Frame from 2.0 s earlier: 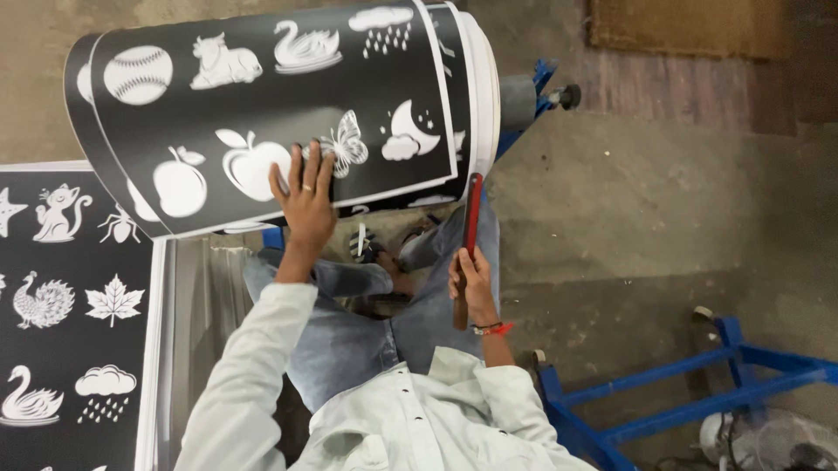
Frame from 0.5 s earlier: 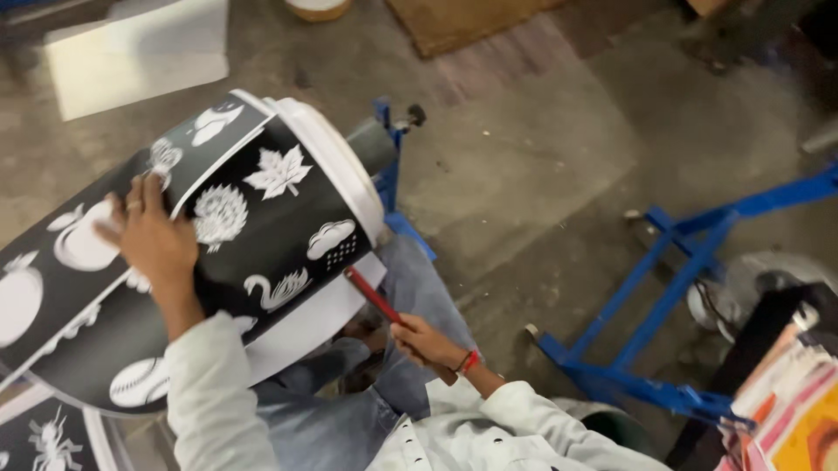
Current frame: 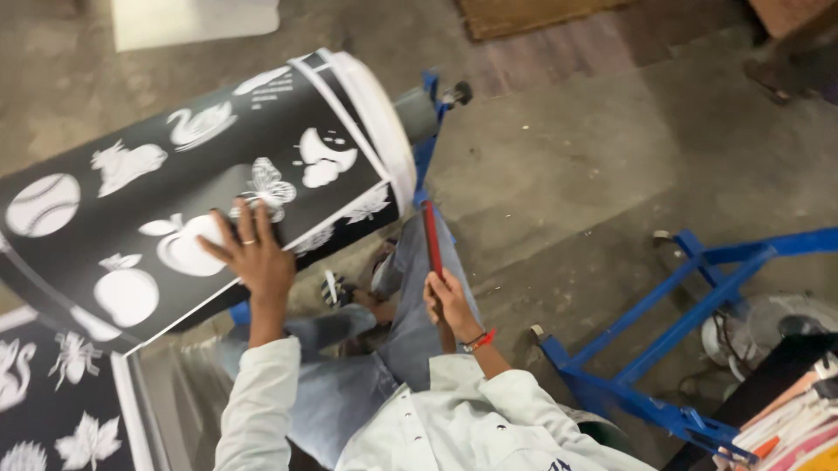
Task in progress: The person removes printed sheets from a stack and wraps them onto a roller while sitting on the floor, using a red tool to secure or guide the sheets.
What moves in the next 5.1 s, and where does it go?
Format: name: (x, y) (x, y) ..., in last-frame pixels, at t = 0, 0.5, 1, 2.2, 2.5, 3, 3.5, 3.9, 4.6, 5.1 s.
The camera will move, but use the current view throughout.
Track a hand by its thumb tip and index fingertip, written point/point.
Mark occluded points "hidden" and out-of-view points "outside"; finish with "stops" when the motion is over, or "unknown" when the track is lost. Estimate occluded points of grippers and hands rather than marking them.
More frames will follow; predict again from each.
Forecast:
red knife with wooden handle: (436, 268) (396, 184) (221, 366) (405, 185) (379, 216) (339, 261) (398, 205) (216, 318) (374, 232) (417, 244)
roll of printed sheets: (301, 183) (277, 208) (286, 169) (294, 193) (289, 195) (294, 194) (288, 204) (276, 190) (259, 199) (246, 200)
bunch of cut printed sheets: (190, 196) (181, 187) (210, 185) (182, 194) (205, 173) (204, 171) (205, 174) (220, 171) (203, 166) (150, 161)
left hand: (276, 238)/(260, 200) (250, 195)/(230, 146) (287, 231)/(273, 175) (263, 211)/(243, 163) (282, 203)/(263, 151) (276, 209)/(272, 162) (270, 208)/(267, 159) (285, 220)/(286, 178) (261, 195)/(258, 156) (208, 168)/(183, 118)
right hand: (433, 276)/(430, 286) (391, 189)/(387, 197) (262, 340)/(263, 337) (402, 191)/(398, 203) (309, 225)/(301, 236) (347, 256)/(346, 270) (400, 203)/(385, 219) (279, 291)/(289, 308) (364, 211)/(373, 236) (419, 239)/(420, 263)

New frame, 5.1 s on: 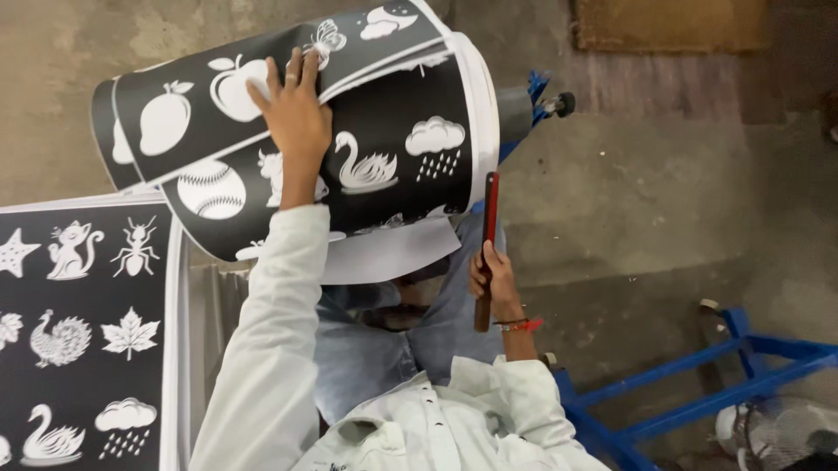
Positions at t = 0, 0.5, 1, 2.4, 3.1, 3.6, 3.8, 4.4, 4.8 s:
red knife with wooden handle: (487, 249) (461, 232) (471, 145) (443, 272) (459, 248) (474, 169) (471, 154) (228, 271) (399, 256)
roll of printed sheets: (340, 150) (368, 163) (344, 140) (331, 138) (364, 159) (346, 136) (358, 147) (363, 147) (336, 134)
bunch of cut printed sheets: (268, 85) (268, 132) (278, 87) (247, 69) (267, 116) (269, 77) (276, 96) (286, 115) (227, 67)
left hand: (316, 108)/(312, 52) (323, 183)/(325, 134) (327, 111)/(326, 58) (310, 71)/(299, 35) (332, 175)/(321, 117) (315, 97)/(308, 47) (317, 137)/(318, 89) (338, 189)/(335, 135) (289, 77)/(285, 41)
right hand: (491, 244)/(483, 268) (461, 224)/(453, 245) (474, 138)/(461, 157) (444, 277)/(447, 298) (458, 244)/(455, 264) (475, 165)/(462, 185) (472, 144)/(459, 163) (280, 258)/(279, 267) (400, 265)/(401, 278)

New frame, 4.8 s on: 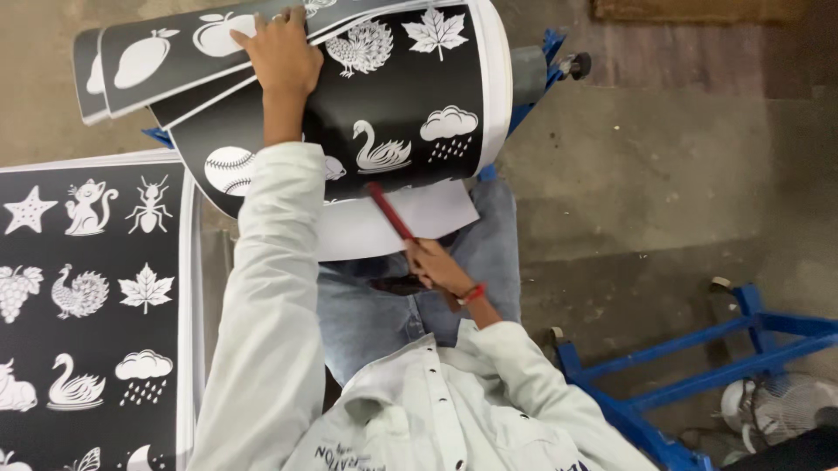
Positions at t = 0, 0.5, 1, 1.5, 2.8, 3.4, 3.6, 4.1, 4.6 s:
red knife with wooden handle: (409, 238) (463, 228) (480, 146) (333, 228) (466, 202) (479, 159) (484, 138) (418, 147) (420, 216)
roll of printed sheets: (347, 111) (374, 131) (361, 97) (372, 128) (366, 122) (364, 94) (365, 103) (391, 117) (396, 121)
bunch of cut printed sheets: (236, 39) (269, 86) (280, 51) (300, 72) (282, 70) (275, 40) (283, 47) (301, 67) (314, 74)
left hand: (299, 51)/(295, 13) (314, 126)/(317, 86) (317, 82)/(314, 31) (332, 134)/(337, 79) (303, 107)/(297, 59) (297, 66)/(290, 12) (312, 76)/(305, 23) (335, 137)/(328, 84) (356, 160)/(328, 100)
right hand: (409, 246)/(410, 260) (462, 226)/(458, 245) (479, 146)/(467, 168) (354, 172)/(349, 191) (468, 203)/(459, 223) (480, 153)/(468, 175) (486, 133)/(472, 154) (405, 144)/(398, 153) (414, 166)/(411, 192)

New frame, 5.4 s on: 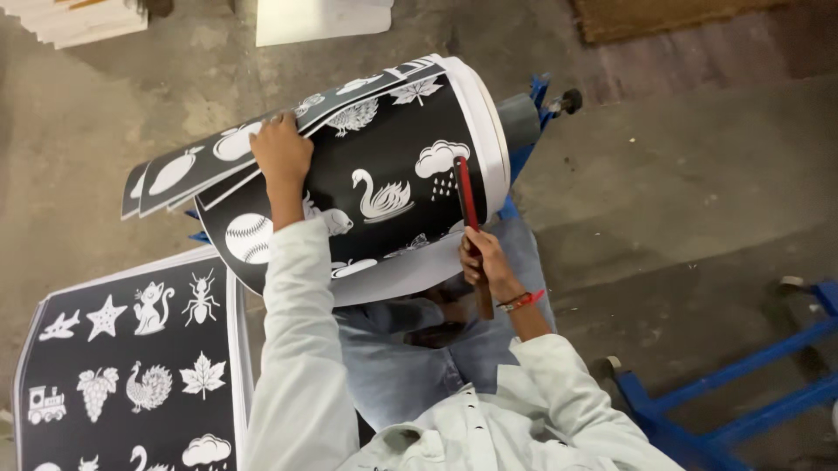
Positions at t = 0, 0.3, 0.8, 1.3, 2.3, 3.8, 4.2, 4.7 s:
red knife with wooden handle: (473, 233) (466, 229) (470, 207) (477, 189) (360, 290) (473, 337) stops
roll of printed sheets: (356, 177) (351, 175) (361, 168) (357, 180) (375, 187) hidden hidden hidden
bunch of cut printed sheets: (268, 133) (261, 139) (270, 147) (287, 145) (295, 154) (345, 179) (351, 180) (329, 179)
left hand: (291, 137)/(286, 118) (298, 162)/(280, 117) (307, 169)/(296, 135) (325, 174)/(305, 133) (341, 212)/(327, 166) (381, 273)/(376, 241) (362, 281)/(350, 255) (242, 269)/(223, 262)
right hand: (463, 228)/(464, 248) (464, 228)/(462, 248) (467, 206)/(465, 226) (477, 181)/(472, 201) (353, 255)/(350, 256) (522, 153)/(492, 181) (478, 203)/(475, 192) (495, 176)/(484, 178)

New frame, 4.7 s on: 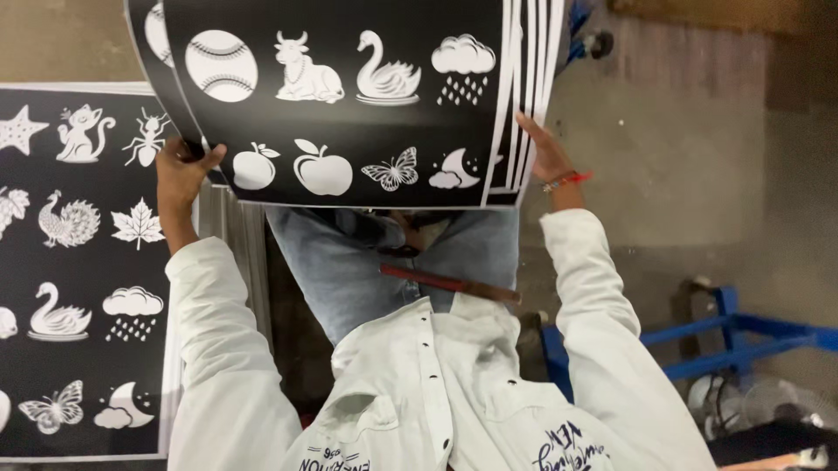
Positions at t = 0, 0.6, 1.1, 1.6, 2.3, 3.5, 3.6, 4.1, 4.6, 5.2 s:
bunch of cut printed sheets: (347, 79) (414, 73) (390, 89) (379, 107) (380, 93) (378, 79) (381, 76) (383, 45) (380, 76) (382, 74)
left hand: (228, 154)/(206, 141) (199, 198)/(237, 178) (268, 228)/(262, 214) (195, 155)/(197, 172) (253, 220)/(236, 201) (201, 133)/(192, 134) (192, 135)/(183, 132) outside/(82, 7) outside (231, 149)/(227, 146)
right hand: (525, 126)/(511, 125) (533, 161)/(516, 164) (354, 257)/(344, 262) (594, 53)/(592, 50) (533, 183)/(542, 158) (581, 85)/(588, 75) (587, 99)/(596, 83) outside outside (536, 119)/(539, 120)

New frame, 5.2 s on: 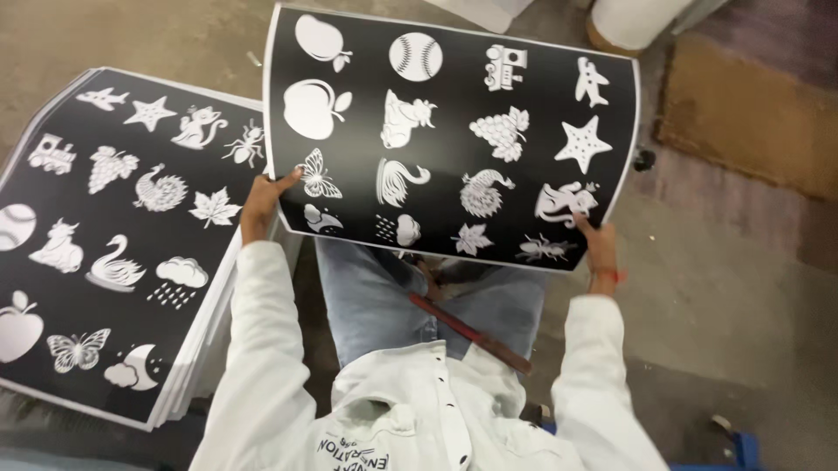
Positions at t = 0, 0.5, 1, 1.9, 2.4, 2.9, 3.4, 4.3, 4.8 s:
bunch of cut printed sheets: (448, 147) (443, 160) (90, 172) (121, 266) (109, 269) (85, 273) (95, 259) (93, 252) (116, 227)
left hand: (303, 178)/(299, 174) (291, 219)/(278, 209) (30, 328)/(14, 338) (124, 383)/(106, 424) (91, 408)/(87, 441) (73, 415)/(62, 459) (67, 408)/(59, 451) (51, 405)/(46, 445) (165, 269)/(128, 268)
right hand: (576, 216)/(578, 217) (570, 225)/(583, 223) (314, 109)/(328, 87) (223, 123)/(206, 108) (237, 127)/(236, 115) (258, 138)/(263, 118) (262, 152)/(295, 164) (289, 229)/(288, 216) (462, 367)/(462, 342)

